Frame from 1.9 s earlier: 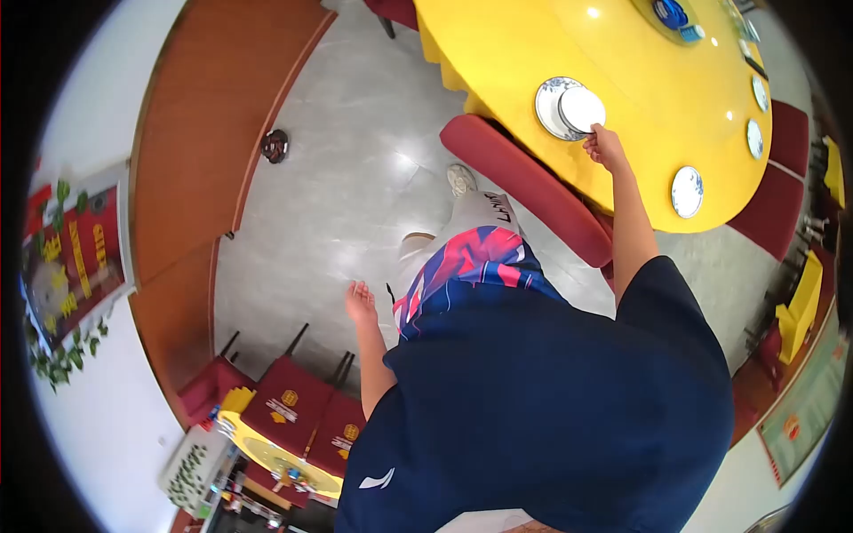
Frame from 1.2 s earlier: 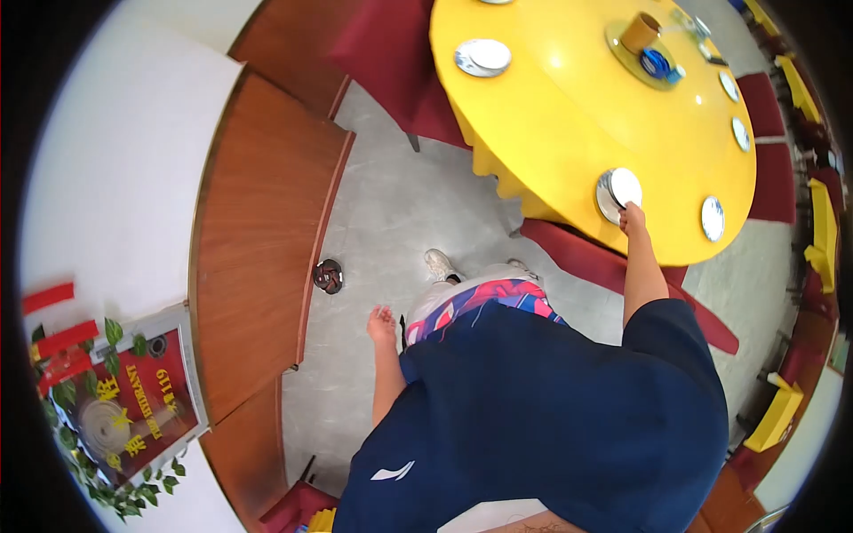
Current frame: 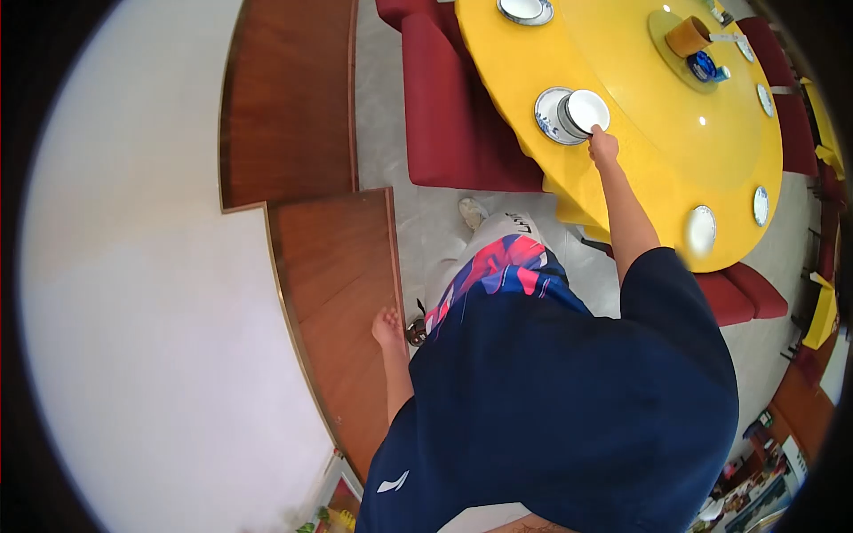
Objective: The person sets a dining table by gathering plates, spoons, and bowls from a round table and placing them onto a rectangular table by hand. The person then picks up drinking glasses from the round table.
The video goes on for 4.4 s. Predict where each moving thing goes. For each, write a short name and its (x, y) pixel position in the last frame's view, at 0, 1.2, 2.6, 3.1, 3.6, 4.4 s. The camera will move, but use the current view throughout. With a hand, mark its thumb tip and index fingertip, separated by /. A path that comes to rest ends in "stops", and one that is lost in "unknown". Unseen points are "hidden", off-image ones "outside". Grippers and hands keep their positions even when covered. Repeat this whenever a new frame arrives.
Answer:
white bowl with blue rim: (586, 111) (558, 128) outside outside outside hidden
white bowl with blue rim: (574, 116) (547, 127) outside outside outside hidden
white bowl with blue rim: (521, 5) (521, 5) (521, 5) (500, 24) (513, 47) hidden
left hand: (383, 311)/(387, 308) (268, 135)/(273, 137) outside outside outside unknown
right hand: (592, 128)/(589, 139) (551, 139)/(541, 146) outside (479, 17)/(463, 29) (498, 50)/(489, 45) unknown

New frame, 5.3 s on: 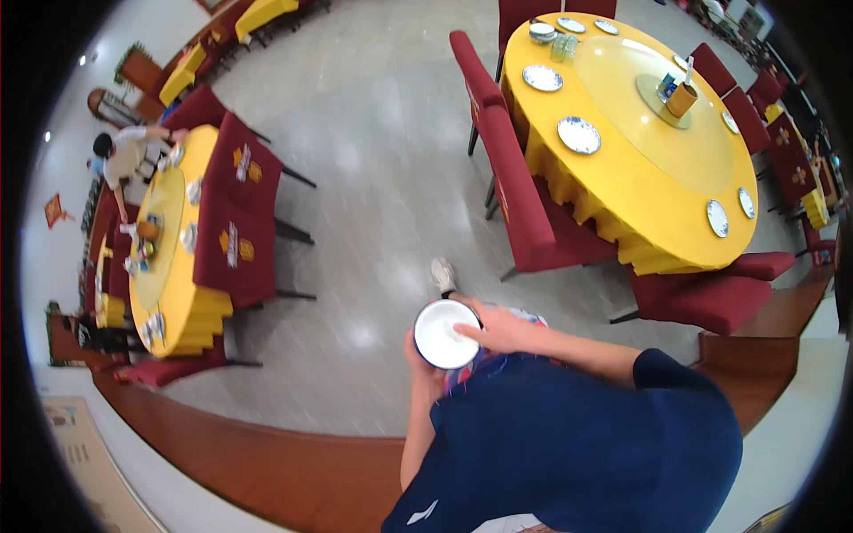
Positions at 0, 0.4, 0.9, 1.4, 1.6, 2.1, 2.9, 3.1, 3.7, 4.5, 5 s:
white bowl with blue rim: (446, 338) (389, 205) (387, 121) (414, 46) (470, 35) (533, 50) stops
white bowl with blue rim: (446, 341) (388, 213) (383, 126) (414, 50) (470, 39) (532, 55) stops
white bowl with blue rim: (446, 333) (392, 199) (392, 120) (417, 45) (472, 33) (535, 47) stops
blue floral plate: (578, 135) (578, 135) (578, 135) (578, 135) (578, 135) (578, 135) (578, 135) (578, 135) (578, 135) (577, 134) (542, 48)
left hand: (411, 327)/(434, 308) (364, 187)/(389, 183) (374, 98)/(392, 100) (386, 31)/(400, 30) (388, 27)/(403, 33) (384, 8)/(393, 16) outside/(455, 7) outside/(470, 6) outside (530, 3)/(529, 8) (592, 15)/(586, 20)
right hand: (461, 327)/(468, 306) (402, 184)/(410, 186) (393, 112)/(400, 114) (413, 45)/(416, 48) (457, 33)/(457, 36) (528, 45)/(532, 52) (534, 42)/(540, 60) (527, 49)/(531, 64) (529, 88)/(526, 96) (560, 138)/(560, 135) (525, 49)/(524, 50)

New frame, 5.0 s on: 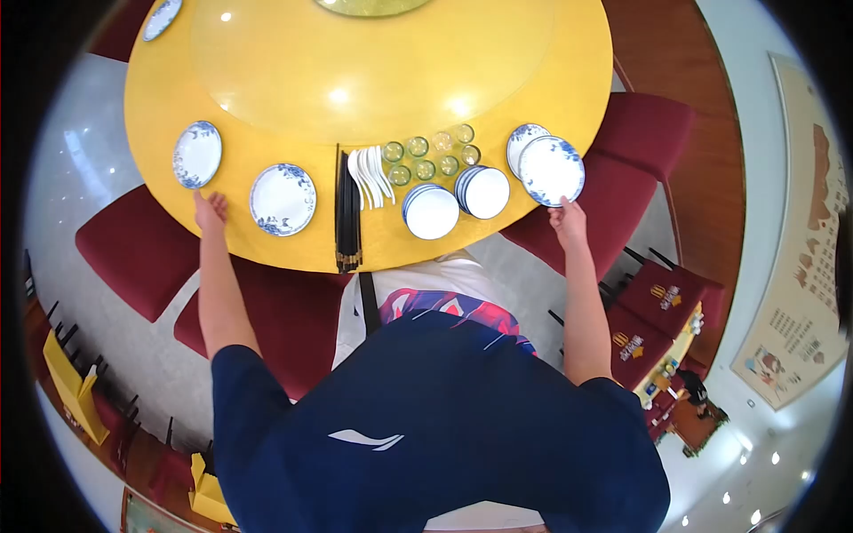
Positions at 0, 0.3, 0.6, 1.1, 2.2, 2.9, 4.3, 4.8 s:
blue floral plate: (552, 171) (542, 183) (544, 173) (536, 156) stops
blue floral plate: (283, 199) (283, 199) (283, 199) (283, 199) (283, 198) (465, 164) (541, 157) (543, 152)
blue floral plate: (197, 155) (198, 156) (234, 194) (288, 222) (280, 198) (474, 161) (545, 156) (545, 153)
left hand: (201, 190)/(217, 193) (203, 177)/(212, 180) (239, 220)/(246, 226) (291, 250)/(298, 258) (282, 223)/(289, 231) (457, 195)/(459, 209) (531, 174)/(530, 188) (456, 294)/(458, 306)
right hand: (563, 195)/(559, 198) (554, 207)/(550, 210) (554, 195)/(549, 198) (546, 177)/(544, 186) (520, 273)/(511, 285) (576, 169)/(561, 166) (569, 156)/(569, 155) (548, 232)/(543, 240)

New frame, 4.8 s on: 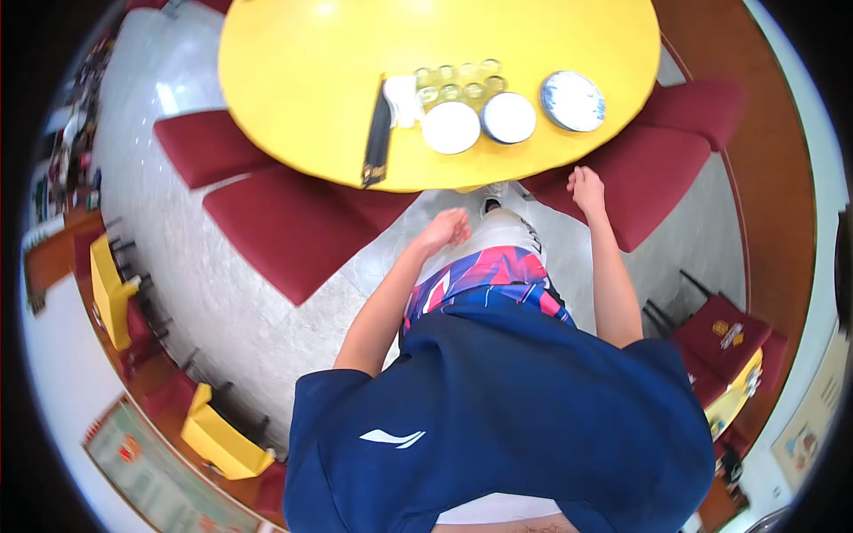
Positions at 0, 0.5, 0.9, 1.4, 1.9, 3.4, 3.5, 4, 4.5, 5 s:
left hand: (462, 211)/(463, 225) (326, 309)/(331, 314) (238, 310)/(243, 306) (251, 345)/(254, 344) (156, 225)/(158, 223) (161, 39)/(165, 40) (165, 27)/(168, 29) outside outside outside
right hand: (576, 167)/(572, 180) (343, 259)/(356, 263) (222, 251)/(230, 221) (176, 188)/(170, 162) (159, 161)/(157, 139) (222, 10)/(222, 13) outside/(228, 4) outside outside outside

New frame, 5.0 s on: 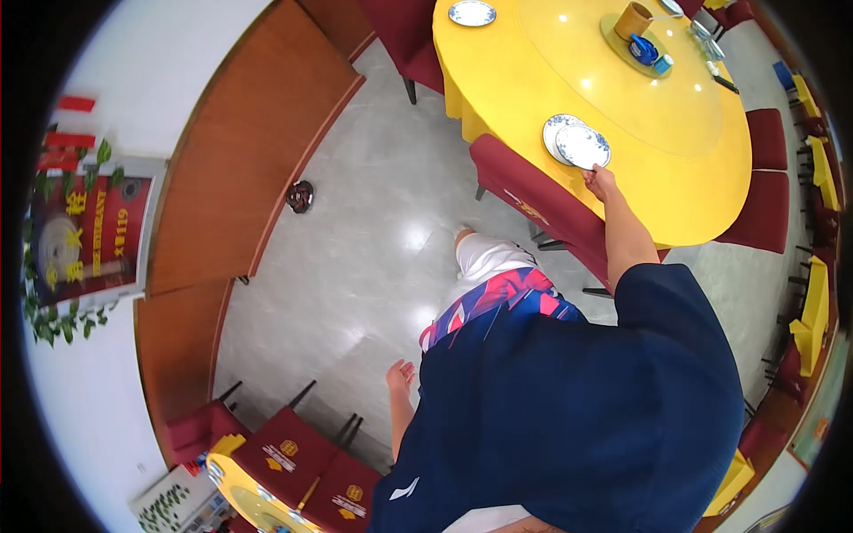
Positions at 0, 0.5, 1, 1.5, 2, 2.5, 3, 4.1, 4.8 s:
blue floral plate: (582, 147) (574, 122) (545, 73) (464, 3) outside (470, 6) outside outside outside
blue floral plate: (564, 137) (571, 127) (543, 79) (466, 9) outside (472, 11) (475, 1) outside outside
blue floral plate: (472, 13) (472, 13) (472, 13) (472, 13) (472, 13) (478, 24) (478, 14) outside outside
left hand: (404, 361)/(405, 356) (332, 236)/(338, 239) (319, 133)/(325, 137) (274, 103)/(279, 106) (295, 46)/(298, 49) outside/(332, 2) outside outside outside
right hand: (594, 162)/(587, 166) (588, 144)/(589, 156) (550, 94)/(548, 98) (471, 18)/(475, 23) (470, 6)/(472, 12) (471, 21)/(479, 32) (474, 7)/(471, 14) outside outside

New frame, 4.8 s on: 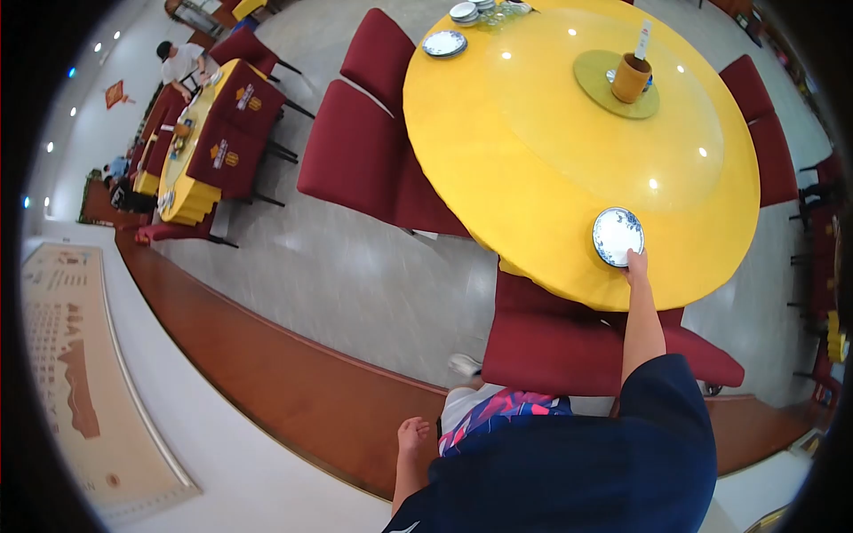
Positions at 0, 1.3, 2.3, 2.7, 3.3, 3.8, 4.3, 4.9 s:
blue floral plate: (618, 237) (510, 167) (461, 85) (458, 88) (459, 42) (440, 0) outside outside
blue floral plate: (617, 239) (509, 169) (459, 87) (456, 88) (457, 43) (439, 0) outside outside
blue floral plate: (616, 239) (505, 169) (457, 86) (454, 88) (457, 45) (441, 4) outside outside
blue floral plate: (614, 240) (470, 150) (421, 58) (421, 57) (435, 11) outside outside outside
left hand: (413, 419)/(419, 418) (282, 246)/(288, 248) (291, 100)/(294, 103) (292, 81)/(296, 84) (340, 17)/(343, 21) outside outside outside
right hand: (629, 247)/(635, 242) (509, 182)/(519, 184) (454, 93)/(465, 99) (444, 93)/(455, 101) (442, 44)/(454, 52) (427, 0)/(442, 9) outside outside

